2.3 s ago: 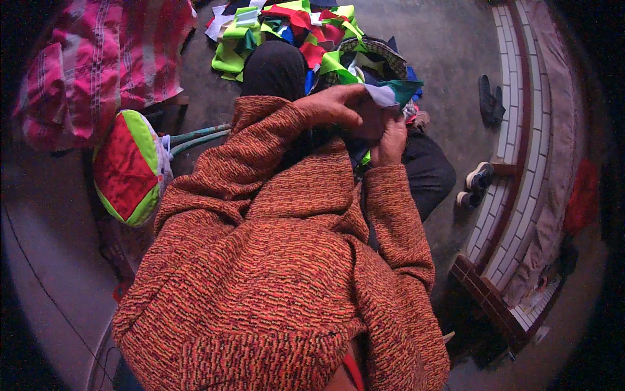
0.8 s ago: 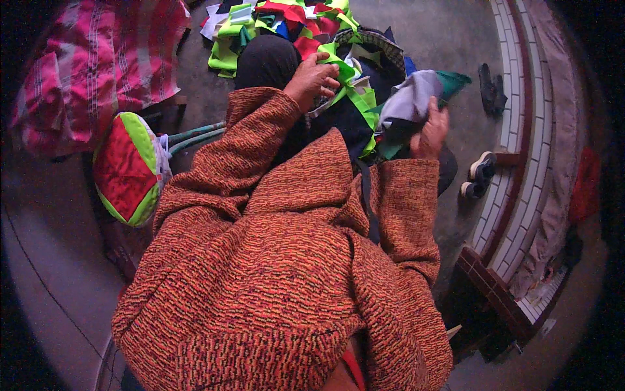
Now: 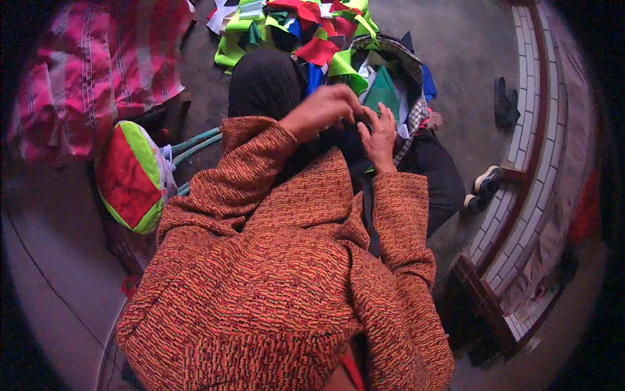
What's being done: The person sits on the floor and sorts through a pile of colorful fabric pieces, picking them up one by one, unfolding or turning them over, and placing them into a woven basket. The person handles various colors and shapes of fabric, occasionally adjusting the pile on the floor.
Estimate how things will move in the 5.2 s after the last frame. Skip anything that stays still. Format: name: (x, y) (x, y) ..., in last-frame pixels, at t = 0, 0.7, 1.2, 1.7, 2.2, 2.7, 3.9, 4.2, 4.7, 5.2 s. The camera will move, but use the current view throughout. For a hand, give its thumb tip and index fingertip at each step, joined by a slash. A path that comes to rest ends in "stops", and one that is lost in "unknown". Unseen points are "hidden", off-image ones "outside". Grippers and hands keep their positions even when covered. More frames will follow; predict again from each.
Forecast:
gray and teal fabric pieces: (383, 96) (399, 123) (389, 122) (384, 110) (384, 110) (384, 110) (384, 110) hidden hidden hidden
red, orange and pale pink fabric bunch: (301, 10) (301, 10) (301, 10) (301, 10) (301, 10) (305, 15) outside (408, 31) (416, 99) (416, 102)
red and white fabric pieces: hidden hidden hidden hidden hidden hidden hidden hidden (425, 94) (431, 110)
dark green and black fabric pieces: hidden hidden hidden hidden hidden hidden (311, 16) (357, 89) (386, 118) (398, 115)
neon green and white fabric pieces: hidden hidden hidden hidden hidden hidden hidden (421, 113) (407, 163) hidden
blue and white fabric pieces: hidden hidden hidden hidden hidden hidden outside (307, 39) (360, 74) (375, 76)
left hand: (349, 114)/(355, 112) (366, 176)/(369, 166) (374, 192)/(383, 173) (386, 134)/(390, 120) (280, 42)/(272, 14) (291, 32)/(307, 20) outside (331, 62)/(342, 62) (377, 110)/(379, 107) (388, 116)/(386, 105)
right hand: (360, 126)/(363, 109) (366, 116)/(378, 101) (349, 122)/(352, 104) (428, 155)/(430, 131) (425, 194)/(443, 180) (429, 202)/(442, 189) (416, 198)/(430, 183) (408, 191)/(426, 177) (424, 183)/(449, 166) (428, 147)/(451, 126)

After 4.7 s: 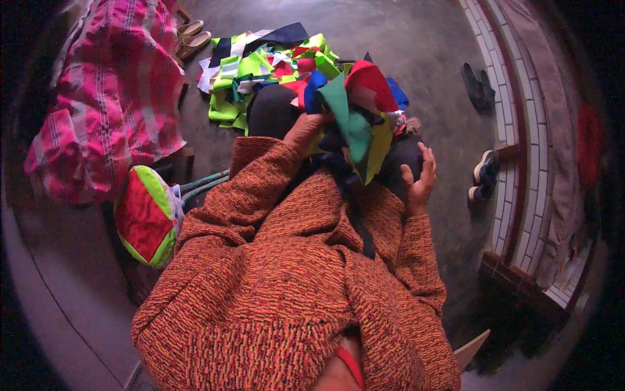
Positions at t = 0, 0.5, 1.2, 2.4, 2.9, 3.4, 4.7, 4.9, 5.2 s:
red, orange and pale pink fabric bunch: (356, 90) (363, 96) (361, 102) hidden hidden hidden hidden hidden hidden
red and white fabric pieces: (371, 88) (383, 101) (386, 116) (397, 108) (405, 107) (371, 124) hidden hidden hidden
dark green and black fabric pieces: (347, 119) (358, 115) (352, 112) (314, 95) (312, 91) (325, 95) (384, 119) (387, 123) (390, 125)
neon green and white fabric pieces: (377, 152) hidden hidden (317, 76) (327, 79) (342, 83) (341, 117) (341, 111) (335, 105)
blue and white fabric pieces: (314, 90) (329, 89) (325, 93) (277, 88) (276, 85) (289, 84) (307, 91) (294, 91) (285, 90)
left hand: (335, 114)/(339, 113) (348, 118)/(347, 111) (338, 116)/(338, 116) (298, 98)/(298, 102) (299, 96)/(300, 101) (309, 97)/(314, 100) (332, 104)/(331, 101) (317, 94)/(323, 101) (305, 88)/(315, 95)
right hand: (400, 165)/(420, 144) (388, 130)/(408, 109) (399, 124)/(395, 118) (431, 127)/(429, 117) (428, 123)/(424, 113) (388, 119)/(391, 109) (408, 122)/(402, 114) (424, 122)/(412, 115) (427, 121)/(417, 116)

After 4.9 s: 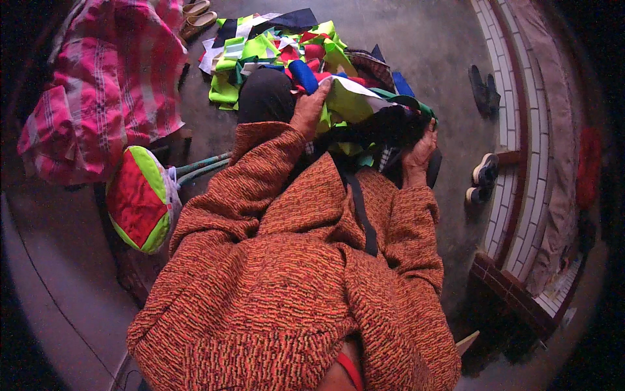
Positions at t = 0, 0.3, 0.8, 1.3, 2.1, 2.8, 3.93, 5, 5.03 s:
red, orange and pale pink fabric bunch: hidden hidden hidden hidden (353, 88) (334, 84) (349, 95) (342, 136) (342, 136)
dark green and black fabric pieces: (395, 117) (398, 119) (383, 128) (366, 145) hidden hidden hidden hidden hidden
neon green and white fabric pieces: (350, 101) (344, 94) (342, 88) (353, 106) (368, 119) (394, 118) hidden hidden hidden
blue and white fabric pieces: (303, 76) (293, 75) (291, 74) (317, 76) (315, 81) (304, 77) (324, 80) (380, 110) (381, 110)
left hand: (327, 81)/(332, 90) (316, 74)/(324, 83) (316, 75)/(325, 86) (341, 94)/(343, 91) (333, 86)/(341, 99) (325, 81)/(331, 90) (345, 93)/(342, 90) (347, 107)/(352, 106) (346, 107)/(352, 106)
right hand: (433, 120)/(421, 111) (436, 120)/(426, 114) (395, 122)/(397, 115) (383, 120)/(397, 104) (394, 116)/(395, 113) (408, 118)/(408, 115) (391, 111)/(392, 99) (386, 116)/(383, 108) (390, 115)/(387, 107)

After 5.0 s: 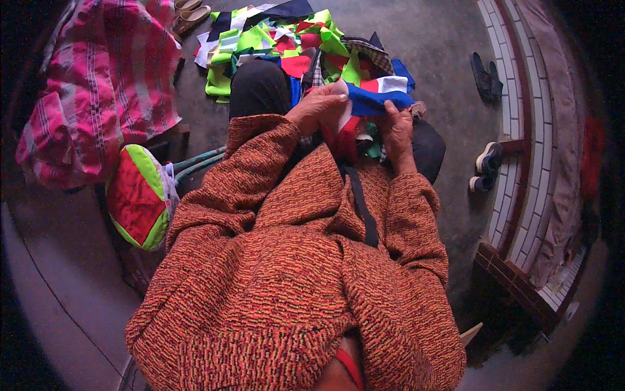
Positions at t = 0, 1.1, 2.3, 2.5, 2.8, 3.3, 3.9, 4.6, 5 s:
red, orange and pale pink fabric bunch: (340, 125) (349, 112) (346, 113) (345, 114) (346, 116) (360, 116) (356, 107) (342, 82) (342, 105)
left hand: (344, 95)/(349, 94) (347, 96)/(358, 92) (332, 136)/(323, 132) (324, 116)/(314, 103) (322, 110)/(307, 92) (345, 114)/(342, 105) (364, 98)/(360, 84) (374, 100)/(375, 92) (374, 118)/(378, 108)
right hand: (389, 103)/(386, 94) (378, 113)/(360, 100) (395, 112)/(405, 103) (399, 110)/(406, 101) (403, 111)/(408, 104) (398, 112)/(399, 106) (386, 111)/(389, 105) (368, 96)/(384, 81) (337, 97)/(347, 82)

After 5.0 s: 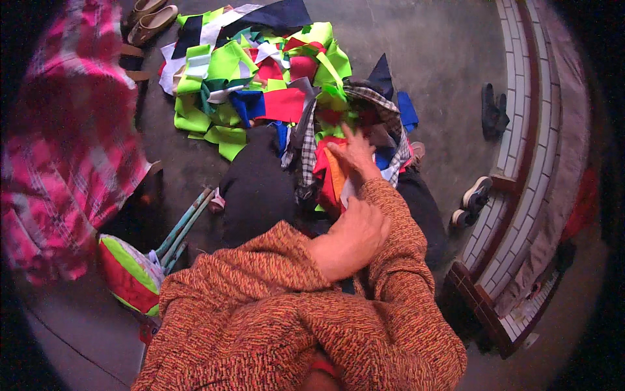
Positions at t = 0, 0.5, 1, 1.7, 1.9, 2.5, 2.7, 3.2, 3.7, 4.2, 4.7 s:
red, orange and pale pink fabric bunch: (337, 176) (349, 170) stops
small blue fabric scrap: (407, 111) (407, 111) (407, 111) (402, 97) (380, 86) (350, 55) hidden hidden hidden hidden (268, 147)
navy triangular fabric scrap: (381, 74) (381, 74) (381, 74) (381, 74) (377, 68) (341, 56) hidden hidden hidden hidden (284, 227)
large neon green fabric piece: (328, 54) (328, 54) (328, 54) (328, 54) (328, 54) (328, 54) (312, 43) (306, 46) (256, 60) (258, 107) (238, 166)
left hand: (374, 234)/(381, 216) (381, 234)/(394, 212) (372, 224)/(384, 204) (353, 207)/(359, 181) (351, 204)/(359, 181) (340, 202)/(346, 176) (333, 196)/(339, 171) (335, 188)/(338, 165) (337, 188)/(334, 166) (301, 128)/(311, 83) (242, 148)/(264, 133)
right hand: (329, 146)/(343, 123) (336, 147)/(338, 127) (421, 113)/(422, 109) (401, 100)/(405, 96) (385, 89)/(389, 83) (347, 67)/(349, 42) (322, 73)/(323, 40) (313, 64)/(302, 60) (307, 55)/(305, 50) (331, 141)/(311, 121) (362, 197)/(364, 172)

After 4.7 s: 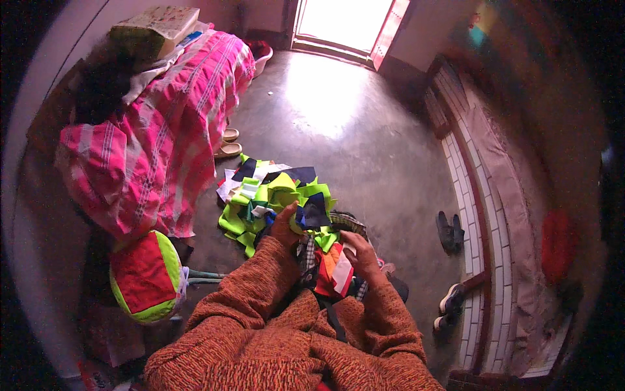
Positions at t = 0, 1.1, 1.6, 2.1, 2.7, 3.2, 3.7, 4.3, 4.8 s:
small blue fabric scrap: (301, 215) (314, 195) (273, 170) hidden hidden hidden hidden hidden hidden
navy triangular fabric scrap: (314, 211) (322, 216) (285, 191) (337, 235) hidden hidden hidden hidden hidden
large neon green fabric piece: (298, 198) (284, 204) (252, 181) (308, 211) (336, 261) (339, 257) (332, 251) (326, 248) (324, 249)
small neon green fabric pieces: hidden hidden hidden hidden hidden (367, 257) (383, 254) (383, 247) (382, 247)
left hand: (294, 203)/(303, 204) (295, 204)/(301, 199) (252, 186)/(260, 176) (308, 213)/(313, 211) (344, 259)/(346, 251) (339, 251)/(342, 248) (333, 241)/(337, 242) (324, 241)/(324, 241) (322, 242)/(322, 242)
right hand: (345, 251)/(345, 231) (321, 263)/(317, 266) (326, 258)/(329, 258) (341, 255)/(347, 240) (346, 259)/(348, 251) (364, 252)/(367, 249) (389, 250)/(382, 246) (401, 249)/(396, 243) (401, 247)/(394, 241)

